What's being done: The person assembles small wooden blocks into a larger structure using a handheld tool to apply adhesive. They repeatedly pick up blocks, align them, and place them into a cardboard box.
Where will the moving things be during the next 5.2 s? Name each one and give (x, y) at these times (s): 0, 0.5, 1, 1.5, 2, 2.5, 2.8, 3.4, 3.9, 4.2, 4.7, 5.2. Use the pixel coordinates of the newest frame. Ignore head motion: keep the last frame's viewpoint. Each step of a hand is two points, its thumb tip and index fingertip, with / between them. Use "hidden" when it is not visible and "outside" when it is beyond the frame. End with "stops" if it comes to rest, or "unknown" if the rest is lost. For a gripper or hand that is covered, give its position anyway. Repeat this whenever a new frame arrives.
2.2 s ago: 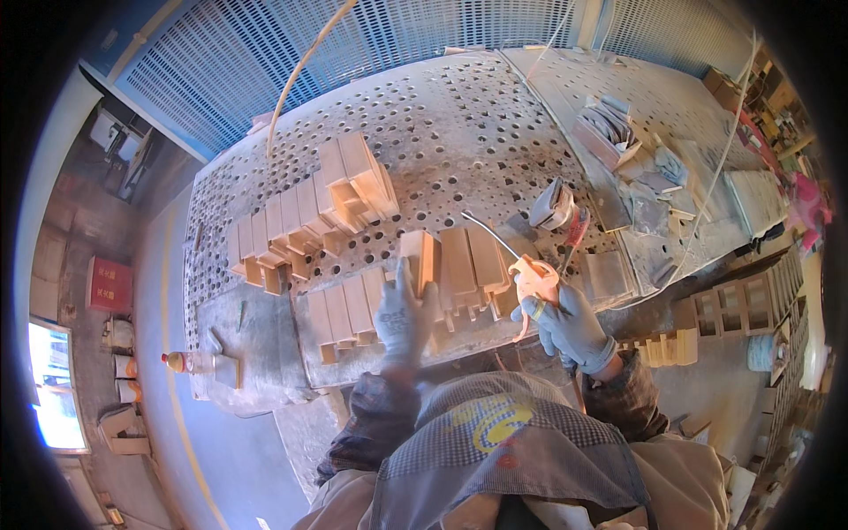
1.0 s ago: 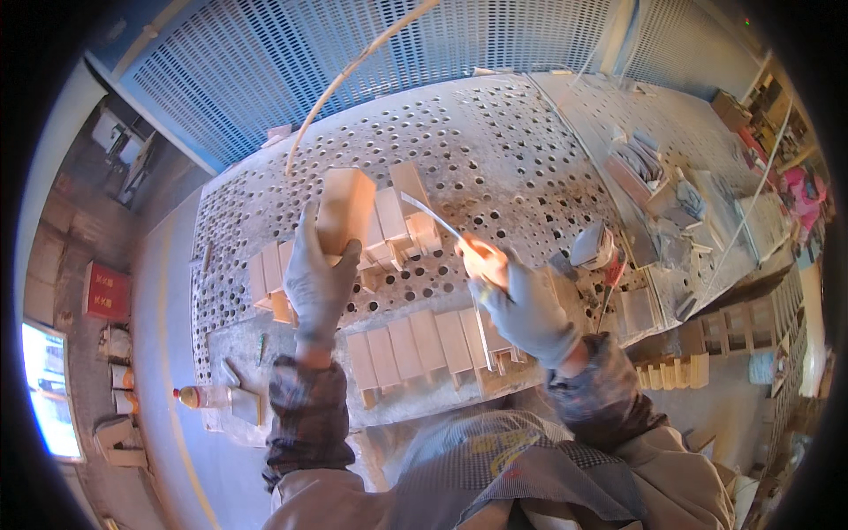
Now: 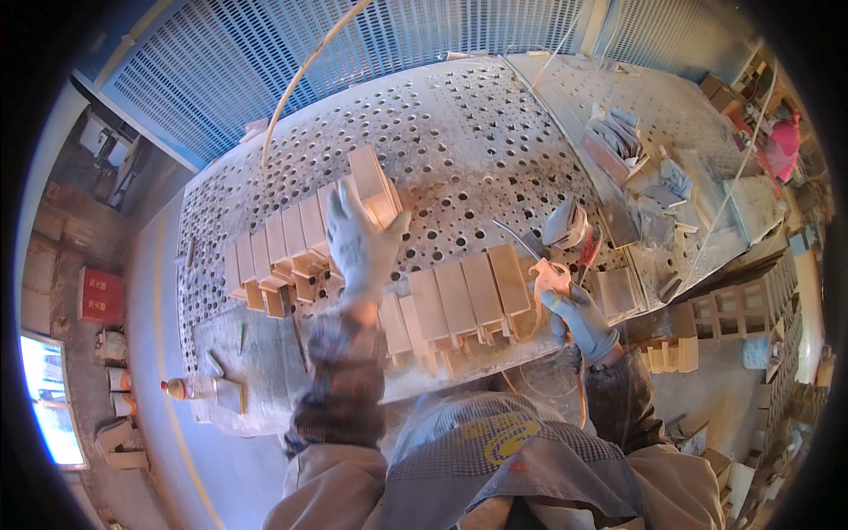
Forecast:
orange air blow gun: (551, 278) (468, 271) (554, 282) (521, 314) (404, 328) (425, 328) (391, 330) (348, 249) (452, 335) (465, 342) (493, 302) (492, 344)
hollow wooden block: (374, 185) (352, 196) (387, 291) (401, 311) stops
hollow wooden block: hidden hidden hidden (274, 240) (241, 268) (243, 263) (230, 260) (263, 298) (331, 303) (338, 290) (362, 347) (415, 396)
left hand: (396, 213)/(341, 181) (320, 220)/(350, 212) (403, 322)/(362, 296) (303, 300)/(265, 288) (255, 290)/(242, 263) (250, 287)/(224, 272) (237, 270)/(227, 265) (245, 318)/(276, 292) (354, 318)/(314, 287) (354, 315)/(309, 282) (319, 347)/(376, 331) (401, 417)/(401, 377)
right hand: (543, 294)/(538, 298) (463, 291)/(457, 290) (544, 303)/(536, 295) (518, 331)/(508, 313) (394, 349)/(396, 328) (414, 351)/(416, 331) (382, 345)/(386, 326) (331, 281)/(337, 260) (454, 365)/(435, 324) (470, 356)/(470, 335) (478, 328)/(471, 316) (493, 373)/(475, 348)

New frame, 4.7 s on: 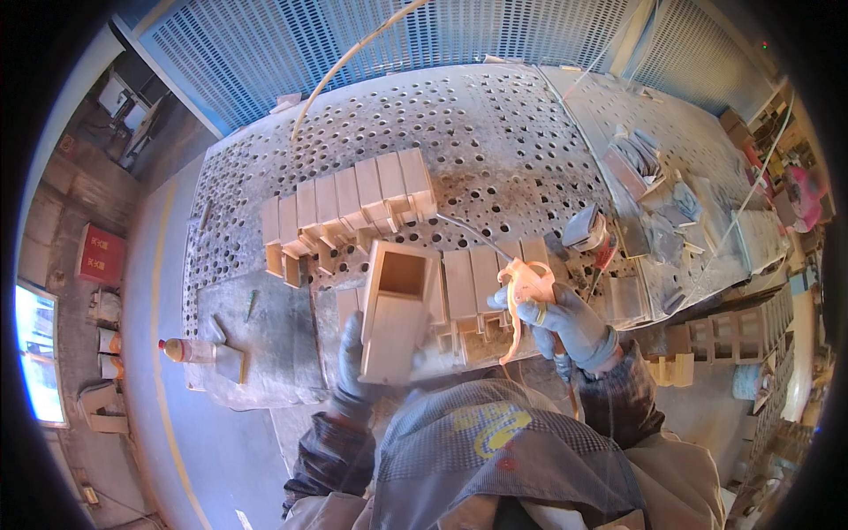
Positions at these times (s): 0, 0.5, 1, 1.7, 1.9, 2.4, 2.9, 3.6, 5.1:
orange air blow gun: (527, 282) (522, 323) (490, 351) (528, 338) (536, 327) (471, 319) (363, 274) (515, 322) (448, 301)
hollow wooden block: (396, 313) (441, 368) (437, 371) (371, 301) (405, 299) stops
hollow wooden block: (306, 205) (306, 205) (306, 205) (306, 205) (306, 205) (277, 231) (273, 230) (361, 305) (379, 299)
left hand: (348, 311)/(404, 303) (421, 391)/(423, 352) (449, 409)/(432, 352) (356, 306)/(373, 301) (400, 310)/(394, 300) (280, 260)/(255, 241) (269, 264)/(243, 234) (358, 324)/(338, 309) (296, 245)/(277, 217)
right hand: (513, 303)/(503, 295) (522, 349)/(502, 327) (502, 362)/(477, 345) (524, 359)/(510, 337) (528, 346)/(516, 328) (460, 332)/(452, 314) (366, 293)/(356, 257) (509, 344)/(499, 336) (434, 318)/(433, 291)

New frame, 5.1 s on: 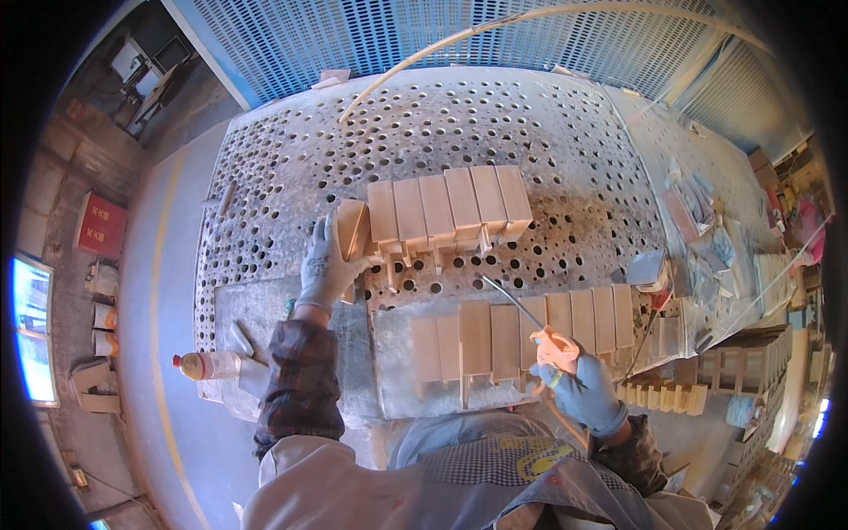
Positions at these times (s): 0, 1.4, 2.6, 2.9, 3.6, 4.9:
orange air blow gun: (556, 350) (584, 359) (577, 376) (670, 300) (625, 282) (625, 282)
row of wooden blocks: hidden hidden hidden (532, 331) (511, 333) (503, 378)
hollow wooden block: (352, 231) (448, 352) (448, 352) (448, 352) hidden hidden
hollow wooden block: (382, 212) (382, 212) (381, 308) (378, 347) (404, 351) (385, 362)
left hand: (352, 253)/(330, 216) (376, 253)/(343, 219) (338, 346)/(375, 331) (376, 367)/(347, 356) (378, 340)/(398, 334) (352, 357)/(373, 359)
right hand: (545, 369)/(541, 338) (577, 381)/(567, 356) (584, 389)/(560, 361) (673, 308)/(660, 312) (613, 305)/(604, 312) (617, 354)/(612, 351)

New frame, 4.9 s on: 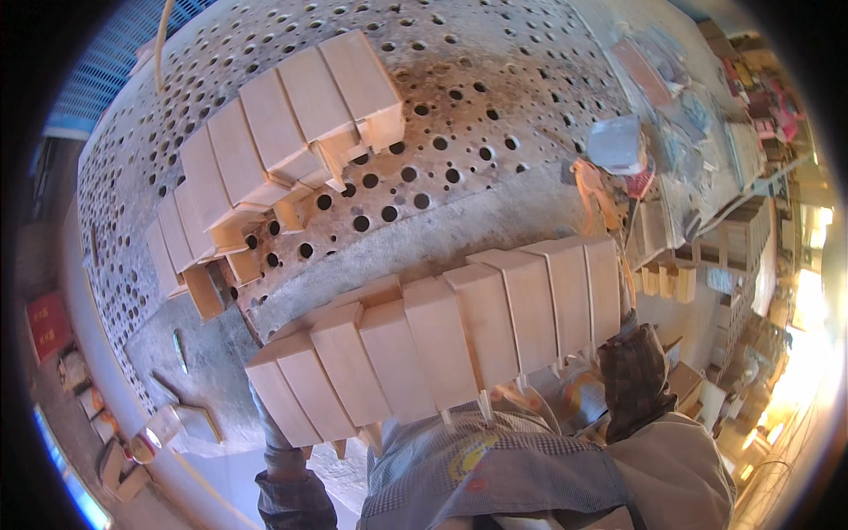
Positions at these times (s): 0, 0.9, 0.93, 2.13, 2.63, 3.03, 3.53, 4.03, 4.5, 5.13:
row of wooden blocks: (444, 342) (421, 295) (419, 295) (408, 267) (424, 281) (445, 330) (610, 435) (598, 472) (581, 499) (531, 504)
hollow wooden block: (278, 397) (256, 358) (258, 358) (238, 322) (238, 322) (238, 322) hidden hidden hidden hidden
left hand: (255, 385)/(284, 366) (254, 354)/(247, 330) (257, 352)/(248, 328) (275, 362)/(276, 343) (308, 350)/(284, 332) (304, 363)/(276, 341) (553, 351)/(546, 303) (640, 414)/(643, 399) (617, 466)/(623, 464) (566, 485)/(569, 481)
right hand: (591, 265)/(582, 260) (573, 244)/(574, 229) (572, 242)/(573, 227) (563, 259)/(559, 243) (548, 267)/(548, 239) (586, 314)/(580, 283) (624, 493)/(628, 474) (558, 517)/(559, 511) outside (483, 529)/(481, 524)

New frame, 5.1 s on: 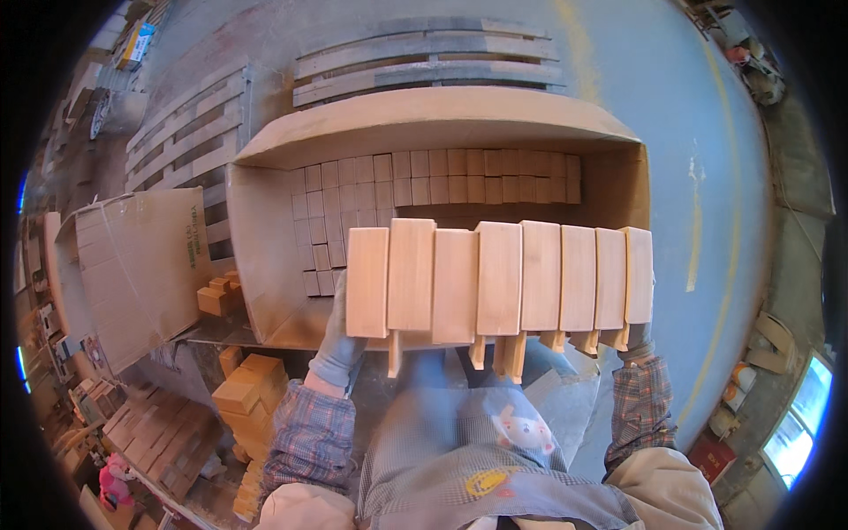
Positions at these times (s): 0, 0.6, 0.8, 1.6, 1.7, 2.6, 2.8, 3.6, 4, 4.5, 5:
row of wooden blocks: (500, 281) (510, 271) (500, 267) (488, 261) (489, 263) (488, 269) (490, 263) (504, 247) (504, 247) hidden hidden
left hand: (376, 308)/(357, 271) (410, 278)/(413, 265) (411, 281)/(413, 270) (412, 278)/(409, 294) (416, 276)/(411, 287) (437, 277)/(439, 301) (430, 262)/(446, 270) (431, 346)/(414, 319) (491, 456)/(495, 412) outside outside
right hand: (636, 288)/(622, 268) (609, 283)/(596, 277) (585, 271)/(573, 266) (567, 243)/(546, 246) (570, 238)/(549, 241) (554, 250)/(547, 266) (566, 247)/(540, 259) (571, 296)/(560, 292) (543, 481)/(536, 475) outside outside

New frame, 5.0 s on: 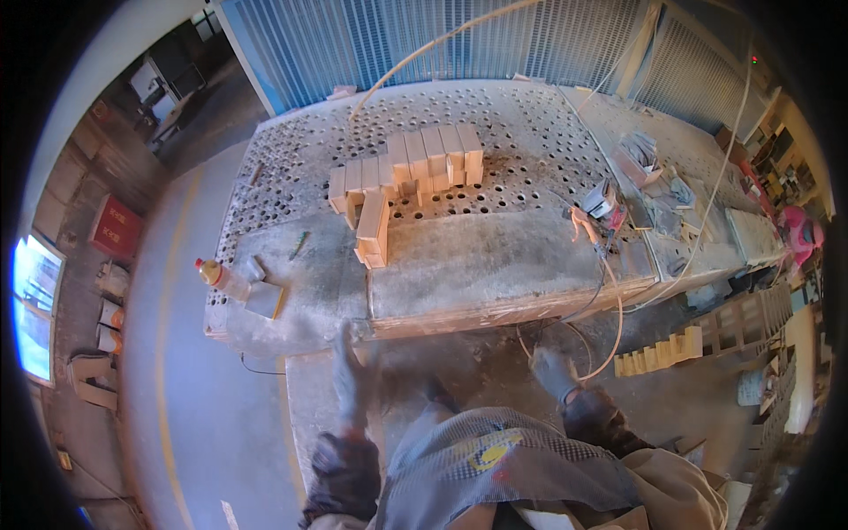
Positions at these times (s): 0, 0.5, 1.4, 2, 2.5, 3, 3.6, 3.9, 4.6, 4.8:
orange air blow gun: (582, 221) (581, 226) (537, 209) (422, 228) (511, 217) (588, 207) (489, 194) (457, 149) (530, 187) (551, 191)
hollow wooden block: (374, 229) (374, 229) (374, 229) (378, 233) (482, 217) (521, 198) stops
hollow wooden block: (337, 187) (337, 187) (337, 187) (337, 187) (337, 187) (337, 187) (344, 180) (336, 158) (433, 122) (464, 153)
left hand: (380, 346)/(351, 326) (360, 240)/(330, 226) (342, 210)/(319, 204) (380, 237)/(374, 228) (487, 222)/(482, 219) (433, 213)/(413, 199) (348, 197)/(333, 182) (338, 175)/(324, 164) (407, 131)/(421, 138) (452, 166)/(447, 169)
right hand: (532, 359)/(537, 359) (581, 243)/(587, 234) (544, 222)/(543, 222) (435, 239)/(427, 241) (513, 231)/(502, 231) (587, 219)/(574, 216) (493, 211)/(481, 211) (445, 166)/(441, 148) (525, 193)/(517, 185) (548, 198)/(540, 189)

